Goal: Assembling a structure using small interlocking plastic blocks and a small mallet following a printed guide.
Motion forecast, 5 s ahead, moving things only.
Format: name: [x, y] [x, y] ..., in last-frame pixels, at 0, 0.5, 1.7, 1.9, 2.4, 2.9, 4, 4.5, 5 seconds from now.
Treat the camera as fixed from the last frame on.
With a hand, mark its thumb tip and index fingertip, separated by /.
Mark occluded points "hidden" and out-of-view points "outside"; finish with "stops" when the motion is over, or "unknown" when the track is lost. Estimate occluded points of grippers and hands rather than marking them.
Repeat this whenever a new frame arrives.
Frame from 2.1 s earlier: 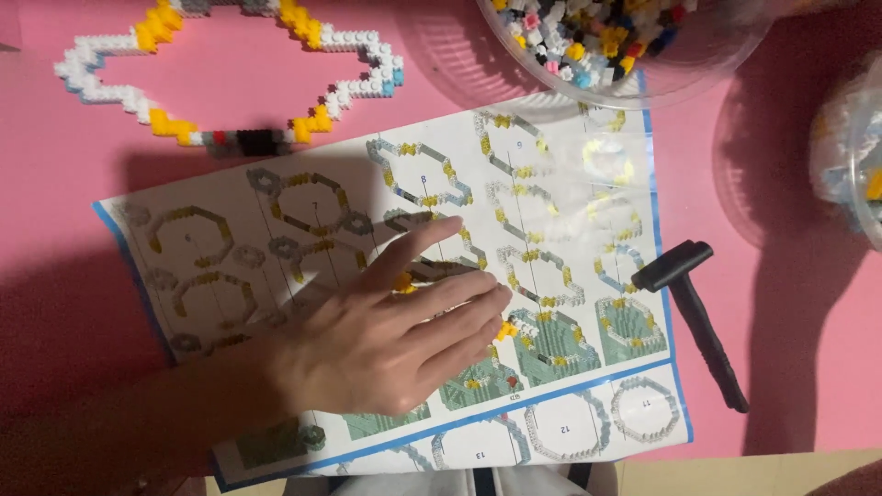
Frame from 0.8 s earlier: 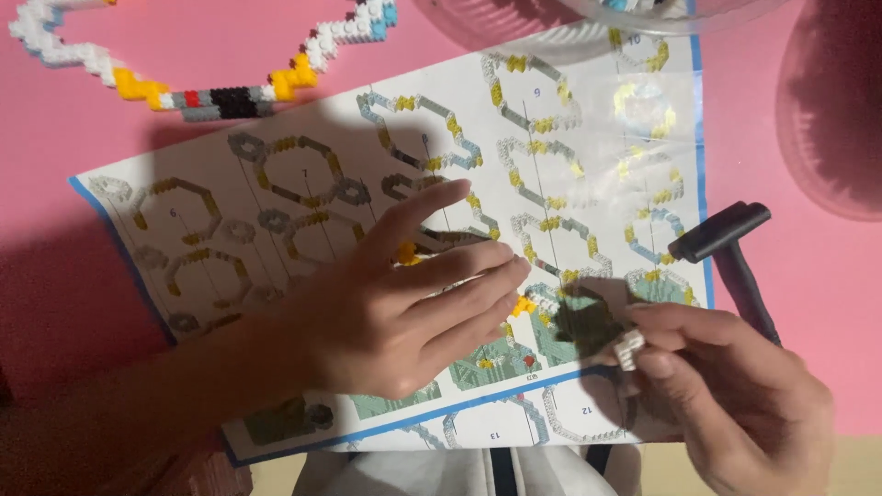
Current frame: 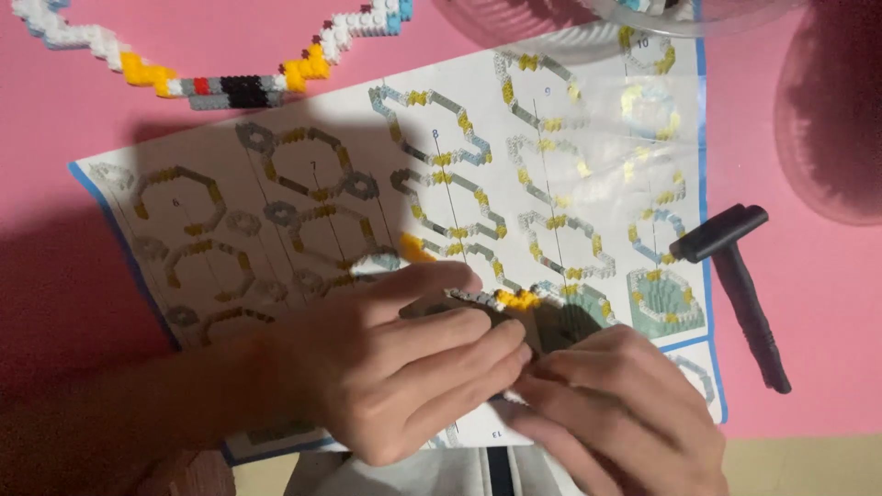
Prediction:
yellow, grey and white block strip: [471, 293] [471, 293] [516, 288] [517, 283] [517, 282] [517, 284] [501, 274] [508, 291] [507, 291]
small white block cluster: [520, 390] [520, 395] [576, 317] [583, 310] [586, 298] [588, 296] hidden hidden hidden
left hand: [513, 369]/[513, 348] [525, 356]/[511, 347] [516, 301]/[503, 285] [515, 297]/[495, 283] [515, 294]/[489, 283] [511, 293]/[494, 283] [504, 270]/[487, 267] [507, 284]/[490, 281] [508, 294]/[486, 289]
right hand: [497, 401]/[515, 377] [536, 420]/[535, 389] [591, 341]/[599, 326] [594, 333]/[611, 323] [562, 329]/[608, 305] [575, 320]/[617, 282] unknown

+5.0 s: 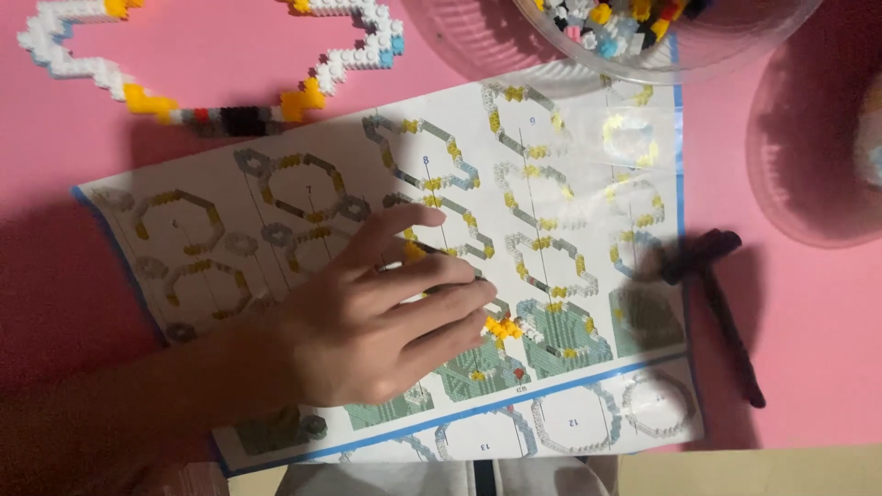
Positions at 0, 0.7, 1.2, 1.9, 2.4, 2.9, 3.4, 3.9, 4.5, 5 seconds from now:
yellow, grey and white block strip: [495, 325] [489, 321] [483, 314] [483, 313] [482, 314] [489, 308] [489, 309] [488, 311] [483, 314] [479, 314]
small white block cluster: hidden [560, 349] [547, 348] [551, 351] [557, 331] [547, 319] [549, 319] [549, 322] [544, 326] [540, 324]
left hand: [496, 327]/[475, 322] [501, 323]/[529, 321] [492, 313]/[523, 310] [487, 309]/[517, 306] [495, 313]/[519, 304] [495, 307]/[522, 301] [499, 309]/[528, 303] [496, 313]/[532, 307] stops

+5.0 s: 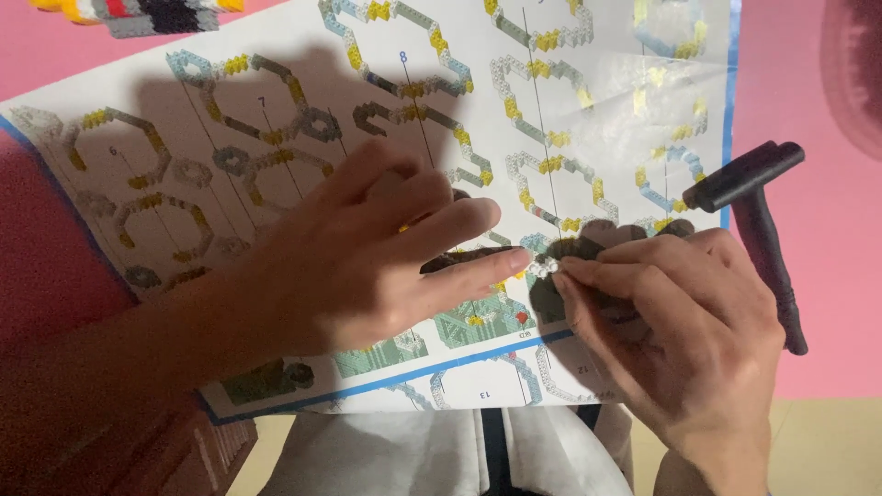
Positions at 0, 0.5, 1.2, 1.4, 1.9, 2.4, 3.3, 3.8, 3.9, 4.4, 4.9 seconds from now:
black toy mallet: [759, 229] [759, 229] [759, 229] [759, 229] [759, 229] [759, 229] [751, 236] [775, 253] [800, 278] [623, 326] [639, 331]
yellow, grey and white block strip: [475, 255] [466, 261] [478, 255] [478, 254] [480, 258] [476, 258] [495, 267] [498, 279] [498, 281] [491, 281] [490, 280]
left hand: [491, 252]/[530, 247] [505, 266]/[525, 248] [513, 260]/[532, 247] [512, 263]/[530, 246] [517, 257]/[528, 249] [502, 261]/[525, 252] [544, 284]/[553, 250] [560, 268]/[534, 260] [560, 265]/[525, 270] [558, 259]/[508, 252] [559, 258]/[505, 247]
right hand: [561, 272]/[579, 274] [564, 269]/[575, 266] [555, 308]/[549, 275] [550, 300]/[550, 285] [547, 274]/[562, 314] [740, 328]/[732, 307] [771, 339]/[790, 325] [776, 396]/[749, 384] [751, 420]/[716, 418] [684, 424]/[670, 423] [689, 419]/[676, 411]

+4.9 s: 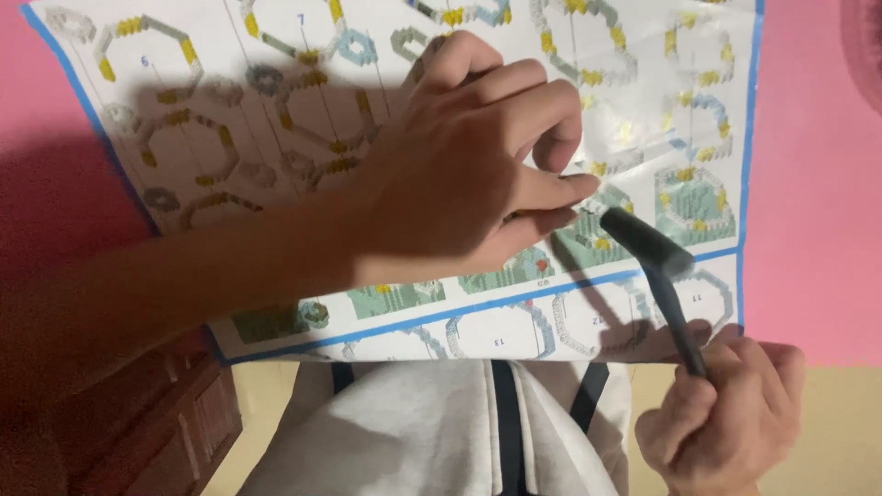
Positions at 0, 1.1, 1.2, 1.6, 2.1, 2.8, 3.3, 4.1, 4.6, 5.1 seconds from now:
black toy mallet: [661, 284] [685, 296] [651, 264] [704, 297] [670, 267] [654, 236] [845, 130] [807, 147] [813, 146] [816, 146]
yellow, grey and white block strip: [524, 214] [521, 210] [525, 207] [521, 209] [525, 204] [534, 179] [539, 200] [595, 189] [614, 200] [606, 245]
left hand: [594, 193]/[543, 177] [579, 200]/[562, 200] [592, 198]/[553, 195] [582, 198]/[565, 198] [586, 203]/[574, 192] [570, 236]/[619, 115] [580, 234]/[610, 188] [587, 165]/[579, 162] [602, 181]/[597, 178] [608, 228]/[589, 210]
right hand: [711, 368]/[694, 366] [716, 384]/[695, 379] [713, 367]/[694, 374] [727, 376]/[699, 382] [716, 368]/[698, 367] [725, 345]/[705, 385] [846, 258]/[820, 268] [808, 233]/[840, 244] [822, 262]/[841, 259] [607, 264]/[621, 267]

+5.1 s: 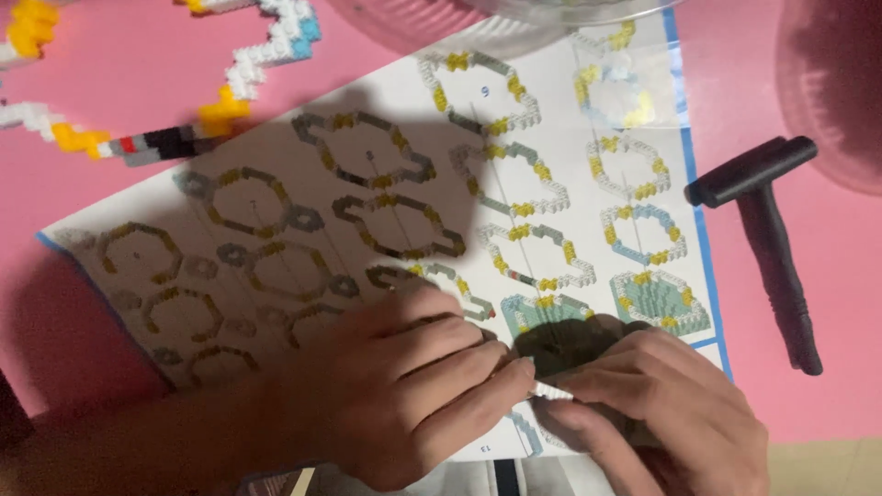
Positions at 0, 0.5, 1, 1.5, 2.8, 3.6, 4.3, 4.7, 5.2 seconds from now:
yellow, grey and white block strip: [540, 390] [545, 361] [586, 392] [591, 388] [589, 381] [454, 371] [422, 367] [426, 378] [411, 349]
left hand: [522, 400]/[519, 360] [519, 377]/[518, 320] [518, 397]/[547, 359] [514, 382]/[548, 351] [506, 381]/[516, 372] [541, 443]/[582, 390] [521, 418]/[544, 434] [528, 426]/[559, 406] [515, 411]/[580, 416]
right hand: [549, 402]/[570, 394] [694, 388]/[689, 375] [753, 375]/[744, 376] [756, 375]/[748, 380] [765, 399]/[732, 375] [594, 419]/[590, 397] [569, 410]/[584, 383] [564, 408]/[580, 381] [573, 420]/[579, 399]

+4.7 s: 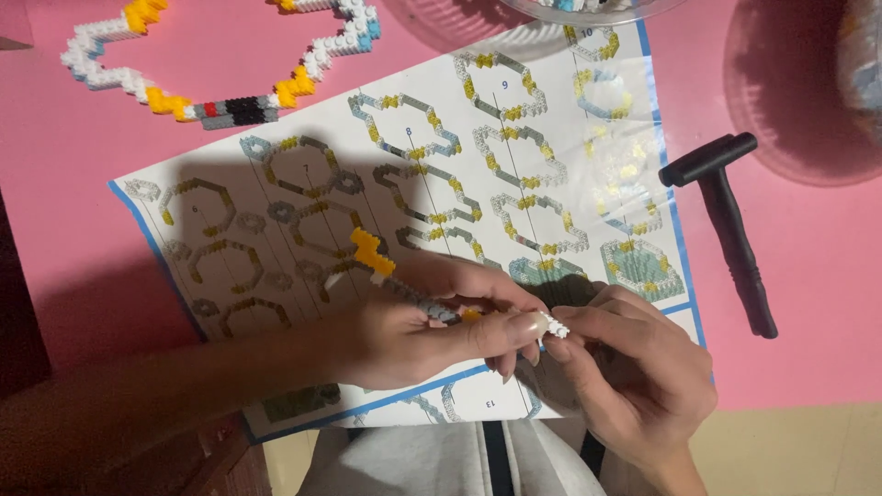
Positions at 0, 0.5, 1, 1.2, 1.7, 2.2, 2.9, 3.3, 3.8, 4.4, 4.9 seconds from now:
yellow, grey and white block strip: [437, 310] [426, 283] [428, 286] [432, 270] [433, 273] [433, 274] [430, 261] [430, 250] [422, 247] [420, 231] [415, 235]
tiny single block: hidden hidden hidden hidden hidden hidden hidden hidden hidden [579, 300] [602, 307]
left hand: [524, 327]/[547, 327] [513, 313]/[564, 328] [509, 334]/[562, 336] [515, 311]/[569, 321] [515, 306]/[571, 309] [513, 312]/[571, 300] [505, 303]/[559, 310] [507, 283]/[556, 290] [515, 270]/[553, 288] [517, 258]/[548, 262] [510, 250]/[543, 259]
right hand: [551, 341]/[564, 320] [558, 346]/[563, 337] [683, 274]/[670, 291] outside/[690, 0] outside outside [659, 298]/[666, 294] [585, 303]/[600, 294] [577, 298]/[592, 293] [575, 300]/[590, 297] [612, 319]/[607, 304]

